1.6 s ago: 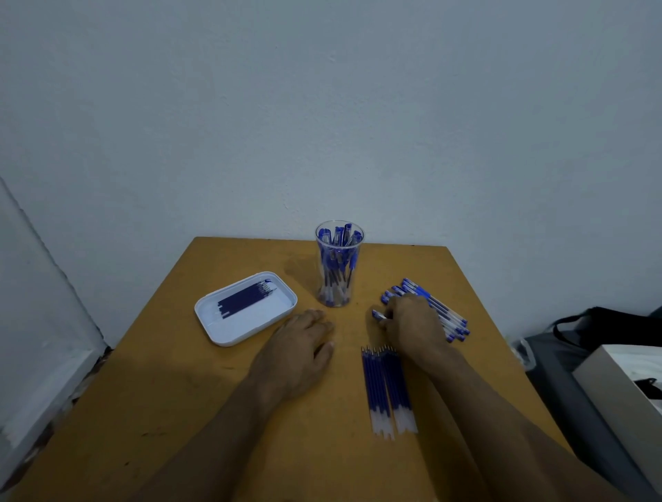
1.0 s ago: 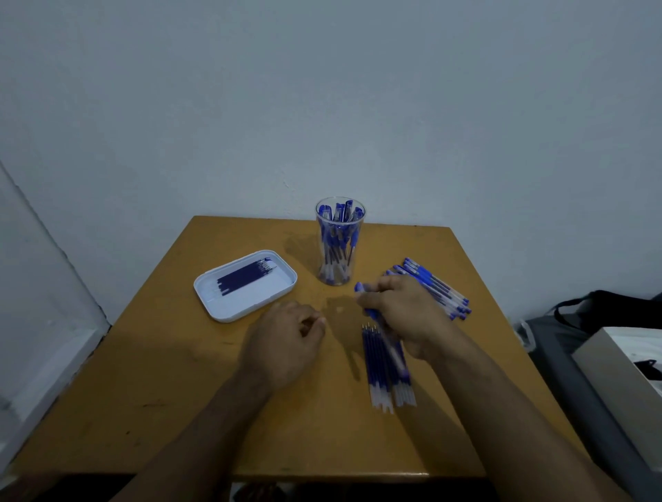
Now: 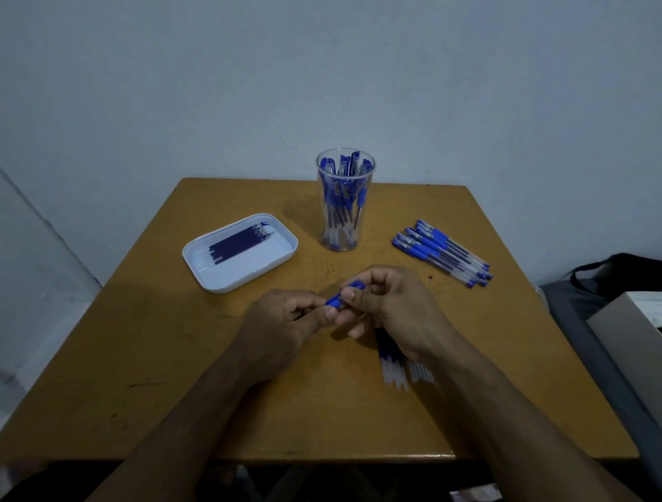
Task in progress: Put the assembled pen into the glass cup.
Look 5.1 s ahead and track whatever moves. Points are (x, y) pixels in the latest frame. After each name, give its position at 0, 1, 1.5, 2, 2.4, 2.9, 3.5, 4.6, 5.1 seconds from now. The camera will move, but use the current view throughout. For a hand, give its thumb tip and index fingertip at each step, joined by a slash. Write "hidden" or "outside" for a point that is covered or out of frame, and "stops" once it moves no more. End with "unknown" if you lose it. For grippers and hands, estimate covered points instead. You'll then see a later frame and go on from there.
blue gel pen with clear barrel: (322, 307) (293, 287) (308, 304) (318, 316) (318, 313) (318, 311) (304, 290) (314, 302) (312, 295)
clear and blue pen cap: (353, 289) (347, 300) (337, 302) stops
small metal pen tip cone: hidden (310, 257) (335, 277) (352, 303) (349, 300) (351, 292) (361, 280) (341, 320) (341, 320)
blue ink refill: hidden hidden hidden hidden hidden hidden (324, 263) (363, 270) (430, 318)
left hand: (334, 309)/(338, 321) (301, 280)/(306, 273) (318, 299)/(327, 287) (341, 311)/(343, 297) (335, 308)/(339, 303) (336, 305)/(339, 300) (308, 284)/(318, 284) (322, 299)/(331, 286) (318, 291)/(325, 282)
right hand: (345, 292)/(344, 292) (348, 296)/(342, 287) (350, 284)/(340, 283) (343, 283)/(353, 307) (341, 282)/(353, 303) (353, 292)/(346, 293) (359, 276)/(354, 276) (396, 247)/(379, 255) (424, 293)/(416, 295)

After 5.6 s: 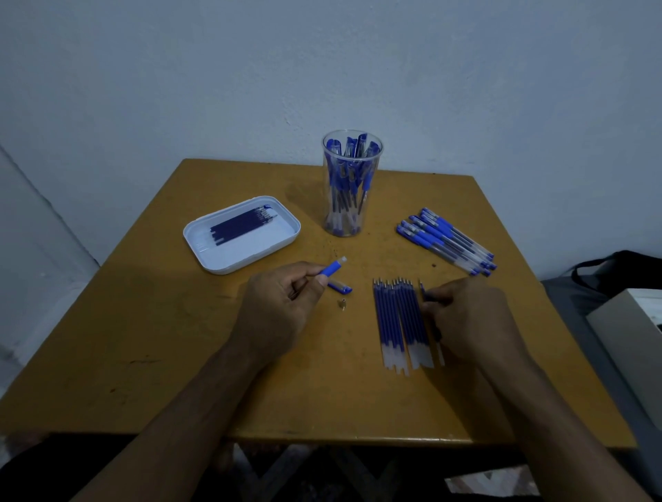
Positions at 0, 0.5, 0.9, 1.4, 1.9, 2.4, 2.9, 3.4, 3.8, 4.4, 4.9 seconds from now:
blue gel pen with clear barrel: (316, 278) (315, 277) (296, 260) (139, 232) (121, 228) (132, 230) (185, 233) (284, 263) (312, 278) (318, 286) (311, 277)
dark blue ink refill: hidden hidden hidden hidden hidden (230, 236) (248, 223) (344, 226) (392, 231) (377, 246) (339, 252)
left hand: (321, 275)/(329, 266) (323, 273)/(331, 266) (297, 256)/(307, 251) (137, 225)/(151, 232) (115, 221)/(129, 227) (131, 222)/(143, 227) (183, 225)/(194, 226) (293, 256)/(300, 258) (318, 274)/(328, 270) (327, 285)/(339, 273) (315, 273)/(327, 275)
right hand: (427, 297)/(421, 296) (421, 299)/(420, 292) (387, 275)/(394, 263) (243, 226)/(231, 223) (231, 234)/(224, 239) (232, 238)/(230, 242) (250, 222)/(237, 227) (330, 239)/(325, 246) (372, 241)/(363, 244) (357, 257)/(350, 262) (350, 260)/(346, 266)

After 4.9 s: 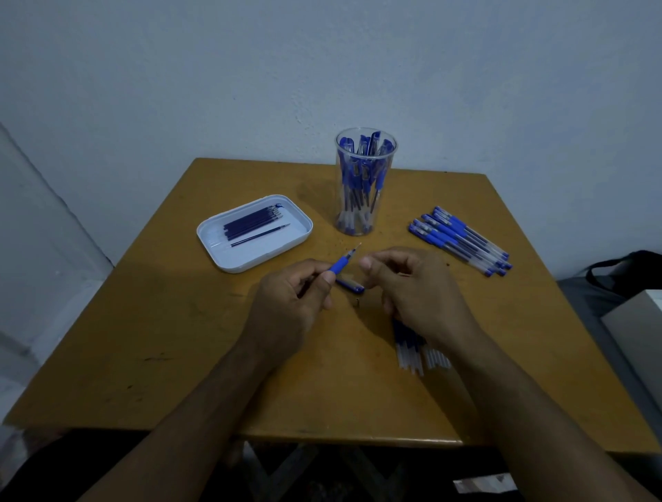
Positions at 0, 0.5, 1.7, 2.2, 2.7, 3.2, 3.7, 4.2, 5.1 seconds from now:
blue gel pen with clear barrel: (325, 276) (327, 277) (335, 292) (337, 297) (332, 292) (317, 268) (324, 278) (333, 284) (334, 285)
clear and blue pen cap: (350, 286) (350, 286) (350, 286) (350, 286) (350, 286) (343, 284) (378, 254) (378, 258) (374, 268)
small metal pen tip cone: (357, 302) (358, 300) (370, 276) (375, 284) (366, 278) (342, 240) (360, 254) hidden hidden
left hand: (329, 272)/(341, 274) (330, 274)/(342, 274) (344, 291)/(351, 281) (346, 294)/(355, 283) (343, 289)/(349, 278) (320, 266)/(323, 255) (334, 277)/(341, 266) (343, 282)/(348, 262) (342, 287)/(350, 269)
right hand: (365, 259)/(360, 265) (360, 287)/(354, 282) (374, 273)/(370, 272) (368, 261)/(375, 285) (366, 270)/(364, 277) (345, 286)/(349, 279) (382, 247)/(391, 231) (387, 255)/(386, 241) (374, 266)/(379, 253)

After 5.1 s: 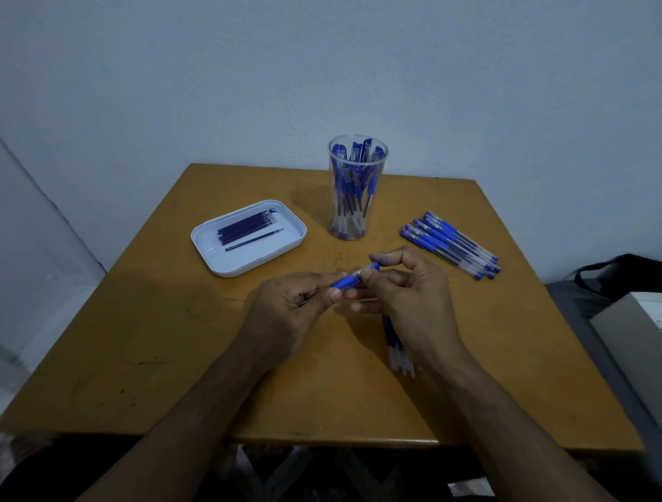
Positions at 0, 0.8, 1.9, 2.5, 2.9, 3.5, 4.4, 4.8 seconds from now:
blue gel pen with clear barrel: (327, 289) (406, 99) hidden hidden hidden hidden hidden hidden
clear and blue pen cap: (366, 271) (448, 65) hidden hidden hidden hidden hidden hidden
blue gel pen with clear barrel: (440, 256) (440, 256) (440, 256) (436, 256) (441, 242) (348, 305) (334, 283) (326, 287)
clear and blue pen cap: (410, 236) (410, 236) (410, 236) (407, 241) (408, 227) (368, 264) (365, 268) (369, 263)
left hand: (335, 290)/(343, 273) (342, 272)/(339, 245) (342, 275)/(338, 248) (343, 276)/(339, 249) (343, 276)/(340, 250) (335, 264)/(346, 275) (342, 282)/(347, 292) (339, 282)/(349, 288)
right hand: (366, 269)/(371, 257) (442, 73)/(454, 44) (425, 224)/(420, 226) (418, 243)/(421, 243) (414, 229)/(414, 223) (357, 270)/(365, 263) (357, 266)/(357, 270) (365, 261)/(365, 264)

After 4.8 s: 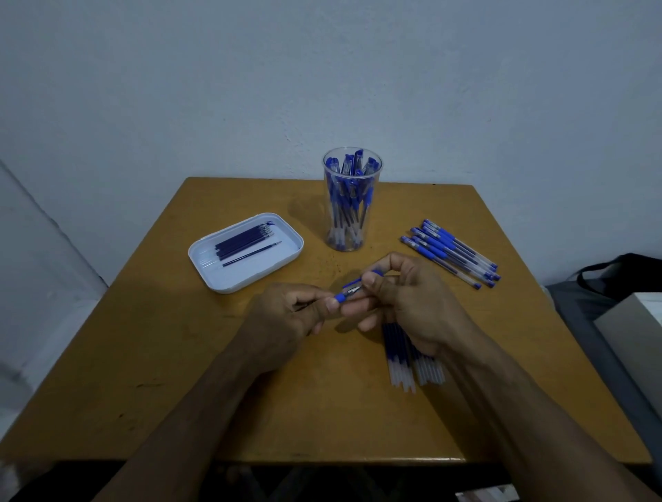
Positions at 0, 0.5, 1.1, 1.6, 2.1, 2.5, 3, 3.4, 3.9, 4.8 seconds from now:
blue gel pen with clear barrel: (323, 305) (306, 293) (306, 297) (312, 309) (310, 309) (309, 306) (310, 304) (312, 302) (300, 289) (313, 297)
clear and blue pen cap: (365, 278) (347, 300) (336, 310) stops
small metal pen tip cone: (353, 292) (332, 274) (339, 279) (346, 292) (342, 291) (343, 286) (348, 282) (358, 268) (351, 314) (353, 314)
blue ink refill: hidden hidden hidden hidden hidden hidden hidden (345, 278) (328, 256) (352, 270)
left hand: (336, 298)/(346, 303) (316, 287)/(324, 285) (322, 294)/(327, 280) (332, 301)/(333, 282) (330, 299)/(334, 284) (331, 301)/(331, 282) (327, 303)/(329, 284) (325, 300)/(327, 282) (307, 291)/(309, 271) (319, 299)/(326, 274)
right hand: (362, 276)/(362, 279) (346, 296)/(337, 281) (351, 286)/(346, 276) (342, 277)/(347, 299) (338, 279)/(340, 281) (342, 277)/(344, 284) (349, 285)/(341, 278) (357, 268)/(353, 267) (354, 307)/(350, 295) (367, 257)/(356, 260)

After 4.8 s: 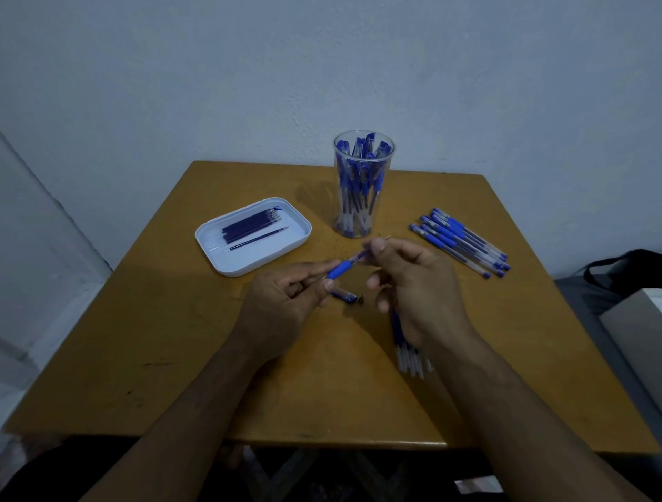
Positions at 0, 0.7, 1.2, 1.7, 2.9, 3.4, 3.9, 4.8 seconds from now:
blue gel pen with clear barrel: (323, 279) (322, 278) (323, 279) (324, 280) (142, 224) (184, 220) (313, 265) (332, 279)
blue ink refill: (362, 255) (449, 315) (449, 328) (442, 326) hidden hidden hidden hidden
dark blue ink refill: (255, 240) (255, 240) (255, 240) (255, 240) (248, 243) (260, 212) (385, 231) (419, 225)
left hand: (327, 283)/(335, 258) (328, 280)/(337, 257) (329, 280)/(337, 257) (330, 281)/(337, 259) (140, 220)/(144, 208) (183, 218)/(187, 201) (317, 265)/(326, 249) (335, 279)/(342, 262)
right hand: (379, 241)/(366, 244) (447, 288)/(442, 288) (446, 295)/(439, 297) (441, 294)/(435, 291) (255, 234)/(248, 234) (267, 217)/(256, 206) (377, 240)/(371, 248) (411, 227)/(396, 231)

